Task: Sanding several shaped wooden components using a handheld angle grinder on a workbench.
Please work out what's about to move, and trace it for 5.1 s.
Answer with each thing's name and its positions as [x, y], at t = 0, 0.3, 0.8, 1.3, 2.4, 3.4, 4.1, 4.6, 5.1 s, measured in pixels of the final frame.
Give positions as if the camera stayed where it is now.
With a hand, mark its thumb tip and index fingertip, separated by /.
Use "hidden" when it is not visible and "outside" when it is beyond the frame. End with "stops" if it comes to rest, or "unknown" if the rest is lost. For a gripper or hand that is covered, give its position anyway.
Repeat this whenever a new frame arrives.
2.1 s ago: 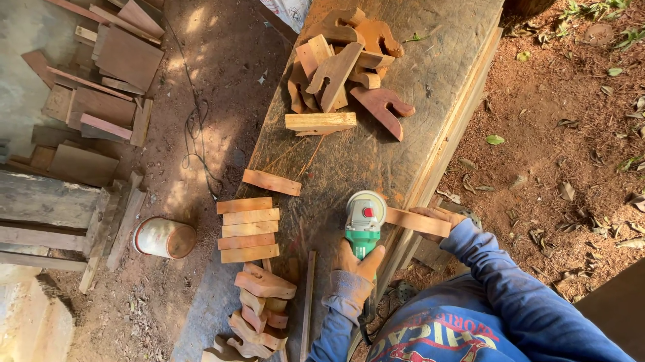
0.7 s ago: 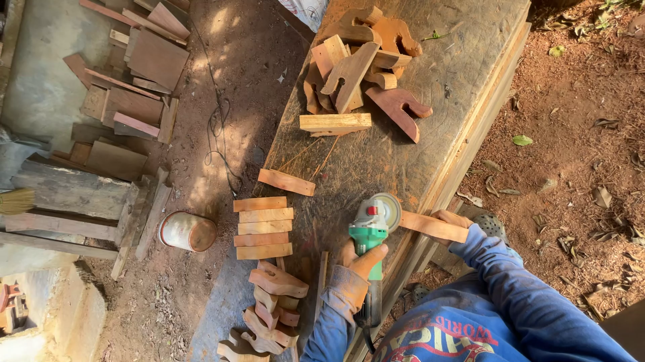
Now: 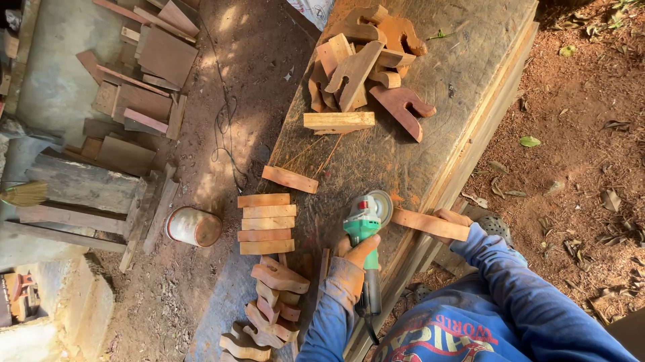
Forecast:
green angle grinder: [363, 229] [365, 236] [381, 243] [365, 235] [379, 241] [368, 240] [374, 240] [367, 237] [367, 234]
shaped wooden piece with notch: [430, 224] [432, 225] [435, 223] [431, 225] [436, 224] [438, 228] [441, 228] stops
left hand: [383, 235]/[371, 244] [387, 241]/[374, 249] [395, 260]/[375, 249] [395, 248]/[378, 247] [395, 258]/[374, 246] [386, 254]/[374, 247] [389, 255]/[376, 245] [378, 251]/[374, 240] [379, 248]/[376, 238]
right hand: [428, 235]/[431, 220] [431, 235]/[433, 221] [436, 232]/[435, 220] [429, 235]/[433, 223] [438, 232]/[434, 219] [444, 238]/[443, 224] [444, 238]/[443, 224] [445, 234]/[436, 223] [447, 228]/[435, 224]

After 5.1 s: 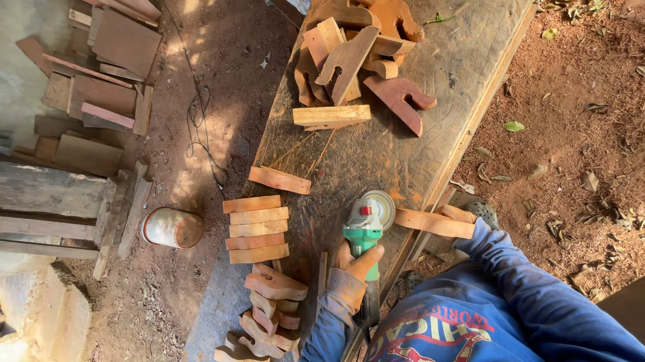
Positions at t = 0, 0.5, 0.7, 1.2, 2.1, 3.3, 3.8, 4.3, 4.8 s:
green angle grinder: [363, 236] [358, 248] [377, 253] [391, 249] [392, 246] [383, 249] [379, 245] [369, 240] [394, 248]
left hand: [377, 251]/[372, 240] [374, 264]/[368, 247] [391, 272]/[384, 250] [406, 269]/[390, 254] [407, 266]/[395, 246] [399, 266]/[388, 253] [397, 261]/[380, 251] [391, 255]/[366, 247] [411, 268]/[393, 255]
right hand: [438, 221]/[425, 217] [447, 231]/[447, 222] [446, 233]/[447, 222] [447, 232]/[444, 221] [441, 232]/[440, 218] [439, 227]/[434, 215] [439, 229]/[432, 207] [434, 236]/[436, 215] [439, 231]/[432, 211]

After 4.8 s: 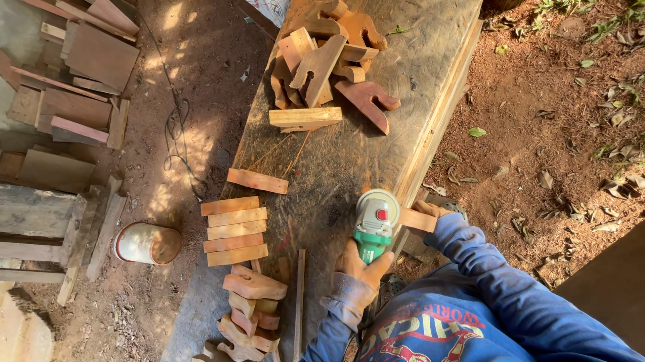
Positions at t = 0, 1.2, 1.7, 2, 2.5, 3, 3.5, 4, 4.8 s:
green angle grinder: [372, 239] [339, 229] [356, 233] [351, 229] [344, 227] [342, 228] [315, 253] [307, 284] [304, 290]
shaped wooden piece with notch: [415, 219] [403, 215] [410, 216] [410, 216] [410, 219] [412, 220] [392, 214] [365, 210] [384, 216]
left hand: [388, 257]/[372, 247] [362, 234]/[343, 234] [372, 246]/[356, 235] [369, 241]/[354, 237] [371, 234]/[355, 241] [364, 231]/[349, 241] [329, 262]/[322, 246] [321, 290]/[315, 276] [320, 297]/[314, 281]
right hand: [416, 227]/[408, 208] [413, 229]/[415, 217] [419, 226]/[410, 209] [417, 226]/[409, 203] [414, 233]/[411, 217] [415, 236]/[414, 219] [408, 237]/[409, 211] [358, 220]/[365, 231] [407, 224]/[404, 205]

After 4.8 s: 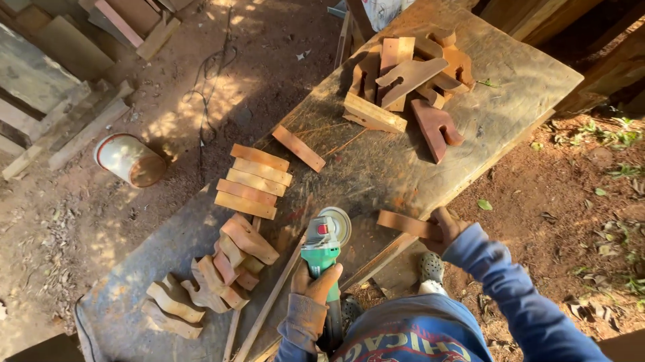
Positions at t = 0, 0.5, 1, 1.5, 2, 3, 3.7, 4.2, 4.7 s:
green angle grinder: [321, 257] [368, 245] [392, 250] [380, 242] [389, 251] [380, 241] [373, 236] [397, 248] [387, 239]
shaped wooden piece with notch: [408, 225] [421, 237] [428, 245] [422, 240] [427, 243] [421, 240] [416, 236] [427, 245] [422, 241]
left hand: [336, 269]/[330, 254] [382, 266]/[376, 252] [404, 274]/[388, 256] [393, 262]/[382, 245] [402, 273]/[388, 254] [394, 261]/[381, 248] [388, 253]/[374, 239] [409, 270]/[396, 251] [399, 260]/[386, 242]

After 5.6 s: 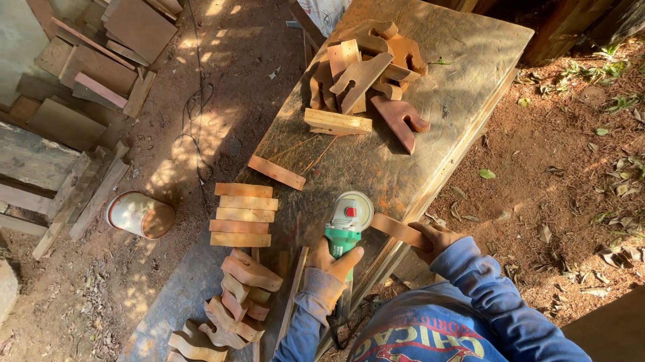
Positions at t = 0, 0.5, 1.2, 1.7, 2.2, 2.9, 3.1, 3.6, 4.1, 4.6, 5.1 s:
green angle grinder: [343, 238] [336, 252] [345, 256] [337, 256] [345, 259] [348, 258] [355, 262] [352, 262] [360, 262] [378, 266] [409, 279]
shaped wooden piece with notch: [399, 230] [398, 225] [399, 202] [397, 203] [397, 200] [407, 197] [410, 196] [408, 202] [412, 206] [423, 207] [438, 213]
left hand: [357, 252]/[347, 243] [351, 264]/[345, 250] [363, 275]/[353, 254] [355, 271]/[347, 252] [362, 278]/[356, 258] [366, 275]/[360, 256] [371, 282]/[366, 261] [368, 279]/[363, 258] [377, 280]/[373, 261] [394, 287]/[389, 266] [425, 303]/[418, 276]
right hand: [417, 247]/[412, 225] [404, 259]/[405, 230] [395, 242]/[404, 200] [395, 241]/[405, 199] [394, 230]/[404, 190] [413, 221]/[419, 181] [417, 220]/[419, 180] [415, 213]/[418, 182] [422, 210]/[417, 187] [433, 203]/[426, 188] [449, 204]/[441, 192]

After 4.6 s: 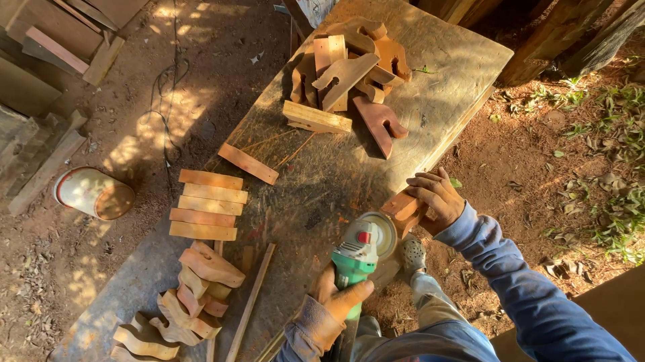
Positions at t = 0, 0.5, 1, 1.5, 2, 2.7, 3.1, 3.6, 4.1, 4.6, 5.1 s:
green angle grinder: [354, 265] [384, 281] [398, 295] [374, 304] [406, 308] [373, 300] [337, 305] [335, 282] [353, 250] [354, 244] [356, 249]
shaped wooden piece with notch: [404, 211] [419, 218] [436, 233] [450, 219] [438, 227] [429, 238] [419, 246] [396, 234] [392, 230] [393, 230] [397, 226]
left hand: [368, 287]/[365, 267] [397, 306]/[393, 278] [415, 324]/[410, 296] [395, 325]/[383, 308] [432, 337]/[404, 309] [398, 322]/[378, 305] [361, 322]/[347, 303] [357, 297]/[341, 279] [373, 265]/[350, 261] stops
right hand: [414, 207]/[409, 192] [429, 210]/[424, 197] [445, 225]/[441, 213] [440, 257]/[452, 211] [435, 275]/[440, 226] [432, 287]/[430, 233] [438, 232]/[403, 241] [403, 235]/[393, 228] [405, 232]/[397, 244] [403, 231]/[398, 242] [403, 226]/[400, 233]

